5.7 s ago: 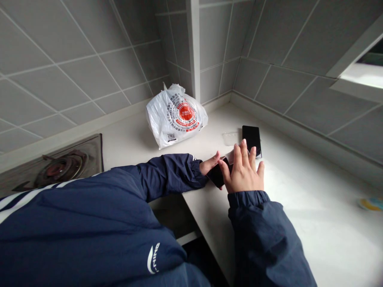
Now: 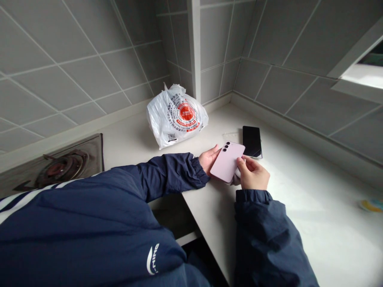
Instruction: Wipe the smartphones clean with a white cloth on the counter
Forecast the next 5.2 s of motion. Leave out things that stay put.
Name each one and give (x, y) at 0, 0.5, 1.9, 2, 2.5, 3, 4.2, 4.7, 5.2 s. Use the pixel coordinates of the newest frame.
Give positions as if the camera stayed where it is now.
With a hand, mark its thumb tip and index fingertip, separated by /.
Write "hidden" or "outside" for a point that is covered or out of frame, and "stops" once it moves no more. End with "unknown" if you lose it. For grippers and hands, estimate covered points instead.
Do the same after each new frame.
pink smartphone: (227, 162) (223, 160) (222, 167) (221, 165) (220, 167) (219, 166) (217, 167) (218, 156) (218, 162)
white cloth: (236, 179) (250, 162) (233, 151) (232, 149) (232, 148) (233, 150) (231, 150) (215, 156) (215, 155)
left hand: (217, 146)/(233, 150) (218, 146)/(237, 154) (223, 152)/(238, 157) (222, 151)/(239, 157) (225, 154)/(239, 149) (222, 153)/(236, 155) (219, 151)/(236, 155) (205, 143)/(230, 159) unknown
right hand: (238, 157)/(240, 156) (258, 157)/(263, 152) (220, 163)/(235, 148) (220, 164)/(232, 149) (218, 163)/(232, 148) (217, 167)/(221, 152) (220, 166)/(227, 151) (202, 176)/(201, 164) (204, 173)/(204, 159)

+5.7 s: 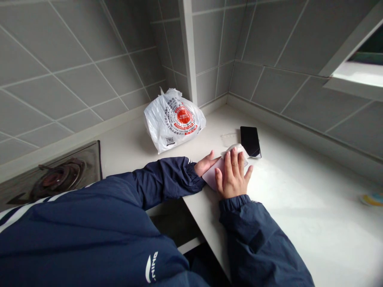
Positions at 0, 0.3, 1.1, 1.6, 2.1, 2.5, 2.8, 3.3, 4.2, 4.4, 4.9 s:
pink smartphone: (218, 171) (217, 168) (218, 171) (218, 161) (216, 159) (218, 168) (218, 171) (218, 172) (219, 161) (220, 161) (216, 163)
white cloth: (236, 155) (231, 157) (234, 153) (219, 158) (223, 156) (236, 148) (229, 152) (229, 153) (217, 158) (214, 161) (228, 159)
left hand: (214, 151)/(236, 156) (211, 147)/(235, 158) (215, 152)/(235, 159) (209, 146)/(233, 159) (206, 145)/(228, 155) (213, 150)/(232, 154) (214, 150)/(234, 152) (214, 153)/(232, 152) (207, 145)/(230, 159) (210, 147)/(230, 160) (207, 146)/(228, 154)
right hand: (220, 170)/(228, 152) (213, 172)/(216, 156) (221, 169)/(227, 153) (210, 173)/(210, 163) (212, 172)/(211, 163) (222, 166)/(231, 149) (221, 168)/(228, 149) (221, 167)/(228, 148) (202, 183)/(202, 170) (205, 178)/(204, 164) (212, 173)/(219, 158)

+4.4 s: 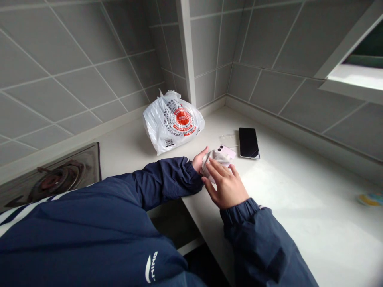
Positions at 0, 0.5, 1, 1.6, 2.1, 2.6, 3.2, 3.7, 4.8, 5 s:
white cloth: (213, 162) (227, 160) (212, 167) (221, 163) (211, 161) (212, 162) (211, 161) (214, 162) (232, 155) (236, 158)
left hand: (209, 148)/(229, 161) (206, 148)/(227, 155) (203, 145)/(230, 159) (203, 146)/(228, 157) (205, 146)/(234, 162) (206, 146)/(230, 156) (204, 147)/(228, 159) (205, 148)/(227, 159) (208, 149)/(226, 153) (210, 151)/(228, 157)
right hand: (204, 179)/(203, 165) (211, 174)/(217, 160) (196, 188)/(201, 169) (203, 177)/(213, 163) (205, 175)/(202, 168) (204, 173)/(204, 166) (212, 177)/(204, 171) (207, 174)/(206, 169) (219, 168)/(230, 154) (224, 163)/(238, 151)

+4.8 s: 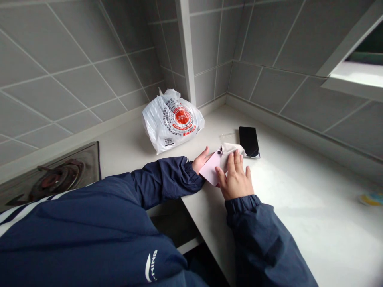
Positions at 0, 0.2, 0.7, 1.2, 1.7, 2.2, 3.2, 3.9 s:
pink smartphone: (215, 166) (218, 168) (217, 161) (216, 159) (215, 158) (215, 158) (217, 158) (218, 159)
white cloth: (232, 154) (235, 156) (224, 158) (225, 163) (222, 166) (217, 164) stops
right hand: (218, 167)/(230, 153) (223, 162)/(238, 150) (218, 166)/(227, 155) (211, 172)/(216, 172) (208, 181)/(215, 176) (206, 183)/(209, 172) (195, 184)/(205, 165) (207, 182)/(206, 181)

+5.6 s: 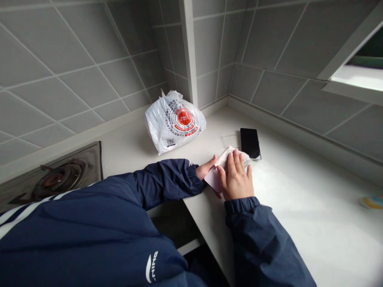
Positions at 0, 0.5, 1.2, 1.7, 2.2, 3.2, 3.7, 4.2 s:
pink smartphone: (220, 172) (220, 174) (219, 164) (220, 167) (222, 163) (226, 166) (220, 161) (219, 161)
white cloth: (231, 159) (233, 164) (235, 160) (242, 163) (228, 161) (220, 161) (209, 168) (213, 173)
left hand: (215, 157)/(232, 170) (215, 159)/(236, 182) (216, 153)/(230, 166) (220, 163)/(228, 157) (213, 151)/(226, 151) (215, 152)/(233, 156) (205, 145)/(224, 150) (207, 145)/(227, 149)
right hand: (220, 167)/(230, 152) (243, 161)/(242, 155) (244, 160)/(244, 158) (249, 160)/(249, 157) (212, 172)/(217, 162) (210, 173)/(218, 157) (202, 186)/(202, 168) (207, 196)/(212, 172)

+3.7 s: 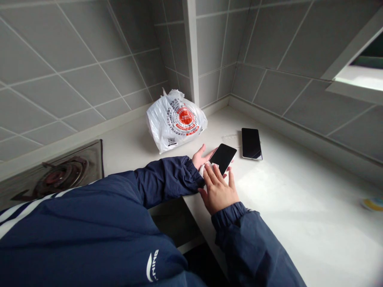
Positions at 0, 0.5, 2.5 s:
pink smartphone: (220, 161) (220, 161) (220, 173)
white cloth: (209, 168) (213, 173) (233, 156)
left hand: (206, 145)/(224, 150) (208, 145)/(227, 149) (219, 158)/(234, 160)
right hand: (202, 186)/(202, 168) (207, 196)/(212, 172) (220, 167)/(233, 152)

